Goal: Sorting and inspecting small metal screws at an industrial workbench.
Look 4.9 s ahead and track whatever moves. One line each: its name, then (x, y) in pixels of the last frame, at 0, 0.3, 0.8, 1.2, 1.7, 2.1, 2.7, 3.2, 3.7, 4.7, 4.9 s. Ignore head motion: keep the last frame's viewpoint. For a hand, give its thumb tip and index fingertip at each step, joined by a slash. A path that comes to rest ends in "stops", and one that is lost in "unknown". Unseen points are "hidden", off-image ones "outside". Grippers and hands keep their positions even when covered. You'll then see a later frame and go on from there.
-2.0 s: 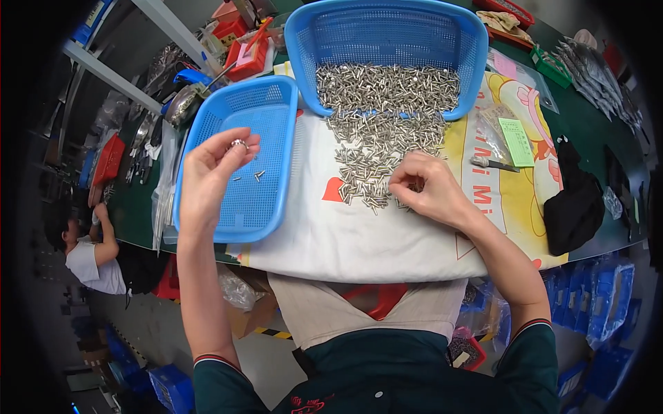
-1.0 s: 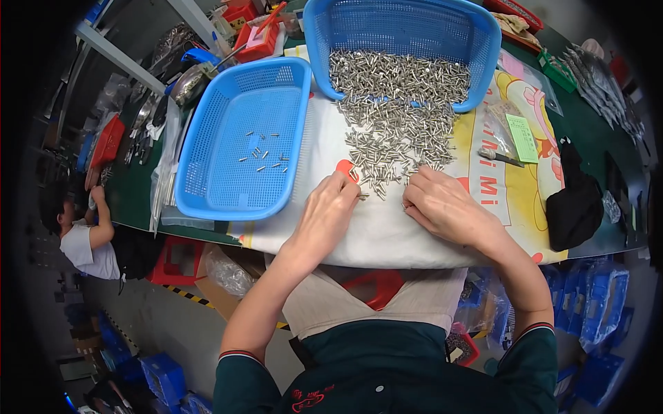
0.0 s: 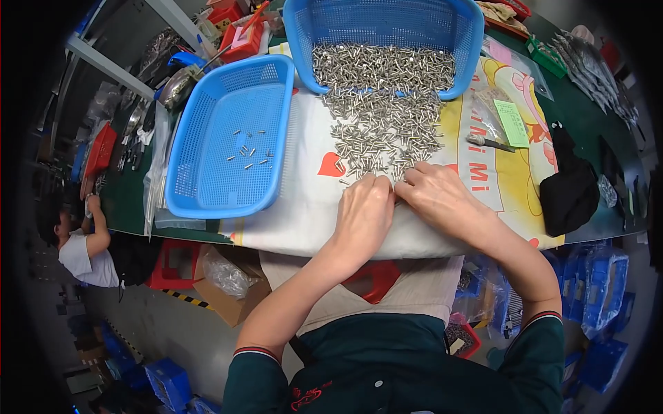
left hand: (386, 194)/(382, 192) (386, 199)/(385, 199) (380, 207)/(382, 205) (385, 208)/(386, 205) (378, 219)/(381, 211) (379, 181)/(384, 174) (386, 138)/(388, 126) (386, 139)/(386, 123) (389, 143)/(394, 137) (389, 140)/(394, 131) (390, 141)/(394, 131)
right hand: (412, 199)/(411, 195) (426, 201)/(425, 195) (424, 203)/(424, 197) (419, 201)/(420, 197) (417, 208)/(420, 203) (415, 178)/(417, 175) (398, 139)/(399, 127) (400, 140)/(401, 129) (399, 144)/(398, 144) (402, 141)/(404, 134) (402, 141)/(404, 138)

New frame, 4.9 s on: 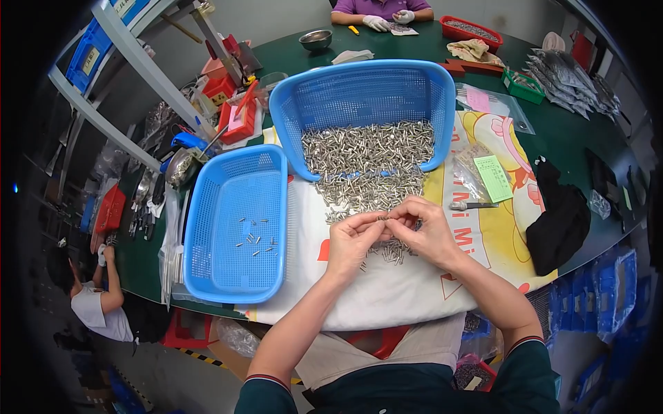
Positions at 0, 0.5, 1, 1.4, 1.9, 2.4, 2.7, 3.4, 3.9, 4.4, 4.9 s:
bunch of small silver screws: (384, 217) (384, 219) (386, 222) (386, 229) (384, 230) (385, 231) (385, 231) hidden hidden hidden hidden
left hand: (378, 224)/(382, 213) (378, 224)/(384, 216) (378, 223)/(385, 218) (377, 227)/(388, 228) (374, 225)/(386, 233) (373, 228)/(388, 235) (372, 228)/(387, 235) (254, 222)/(255, 222) (337, 282)/(339, 276) (346, 278)/(347, 271) (335, 282)/(333, 279)
right hand: (388, 223)/(390, 219) (388, 225)/(390, 224) (389, 222)/(387, 224) (388, 227)/(391, 230) (388, 228)/(389, 227) (388, 229)/(389, 228) (388, 228)/(389, 227) (383, 234)/(388, 235) (371, 261)/(360, 260) (374, 268)/(377, 265) (374, 271)/(378, 268)

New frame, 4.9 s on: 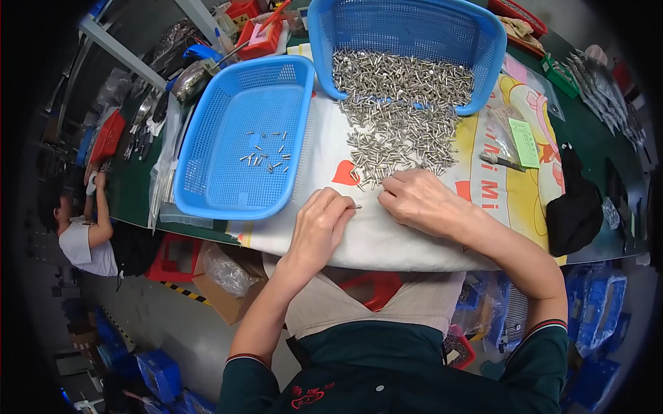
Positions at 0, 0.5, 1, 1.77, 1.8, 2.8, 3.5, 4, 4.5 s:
bunch of small silver screws: hidden hidden hidden hidden hidden (397, 158) (413, 148) stops
left hand: (347, 212)/(345, 207) (346, 208)/(344, 204) (343, 214)/(344, 213) (350, 192)/(353, 186) (349, 192)/(353, 186) (379, 167)/(384, 158) (400, 153)/(404, 143) (399, 153)/(402, 138) (399, 153)/(403, 144)
right hand: (392, 206)/(397, 203) (386, 207)/(390, 202) (394, 213)/(400, 209) (410, 217)/(412, 212) (409, 217)/(410, 212) (404, 161)/(403, 154) (414, 152)/(416, 145) (414, 153)/(414, 144) (412, 156)/(414, 153)

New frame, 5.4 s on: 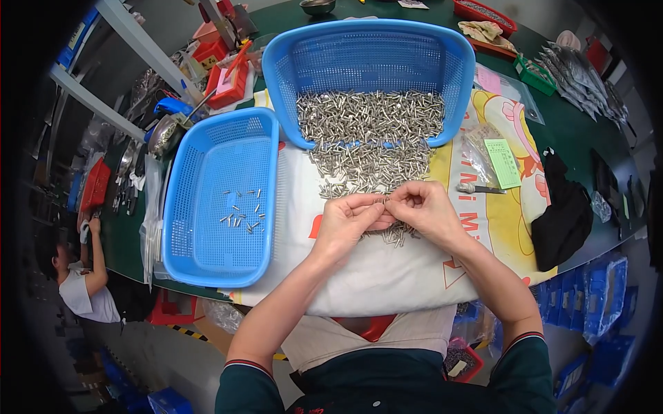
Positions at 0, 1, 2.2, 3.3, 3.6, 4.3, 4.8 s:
bunch of small silver screws: (384, 203) (386, 210) (361, 223) hidden hidden hidden hidden
left hand: (377, 207)/(383, 198) (374, 202)/(385, 208) (355, 206)/(368, 224) (335, 252)/(347, 234) (320, 254)/(324, 243) (321, 243)/(322, 238) (323, 244)/(326, 236)
right hand: (386, 205)/(386, 206) (386, 202)/(396, 217) (389, 188)/(407, 212) (379, 234)/(377, 228) (374, 228)/(374, 224) (379, 211)/(383, 207) (374, 216)/(372, 214)

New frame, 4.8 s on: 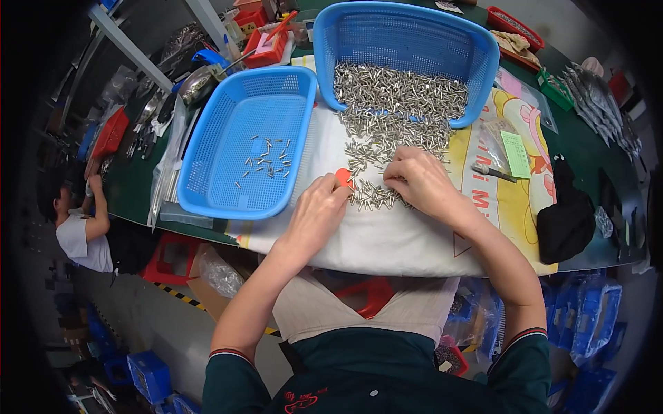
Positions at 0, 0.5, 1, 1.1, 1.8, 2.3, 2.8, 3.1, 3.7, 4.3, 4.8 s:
bunch of small silver screws: hidden hidden hidden hidden hidden hidden hidden hidden hidden (388, 193) (398, 157)
left hand: (340, 200)/(345, 192) (340, 194)/(338, 190) (339, 197)/(337, 197) (335, 200)/(337, 197) (320, 205)/(324, 199) (339, 204)/(342, 197) (345, 210)/(351, 204) (350, 215)/(357, 211) (356, 220)/(366, 212) (368, 199)/(375, 192) (387, 163)/(391, 155)
right hand: (393, 179)/(392, 177) (389, 172)/(390, 172) (389, 172)/(389, 169) (390, 172)/(389, 170) (393, 189)/(396, 187) (402, 216)/(404, 213) (401, 214)/(403, 211) (401, 216)/(403, 213) (403, 222)/(403, 218) (399, 195)/(398, 188) (402, 162)/(404, 155)

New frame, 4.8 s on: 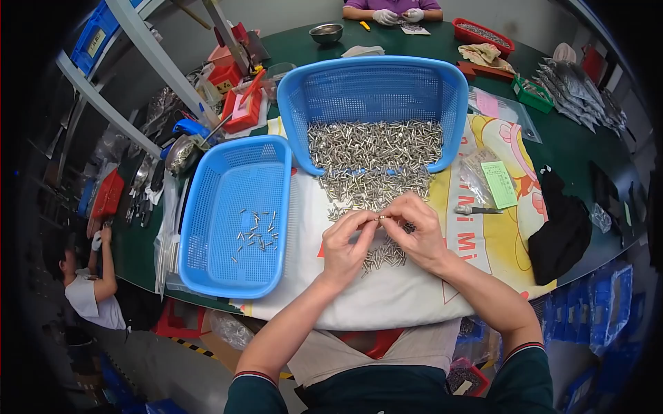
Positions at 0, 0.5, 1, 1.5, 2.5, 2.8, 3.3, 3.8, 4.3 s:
left hand: (369, 223)/(371, 216) (369, 225)/(371, 216) (370, 224)/(375, 215) (371, 229)/(378, 222) (371, 230)/(379, 223) stops
right hand: (383, 222)/(383, 215) (381, 223)/(380, 216) (380, 226)/(380, 220) (380, 231)/(382, 228) (380, 230)/(384, 231) stops

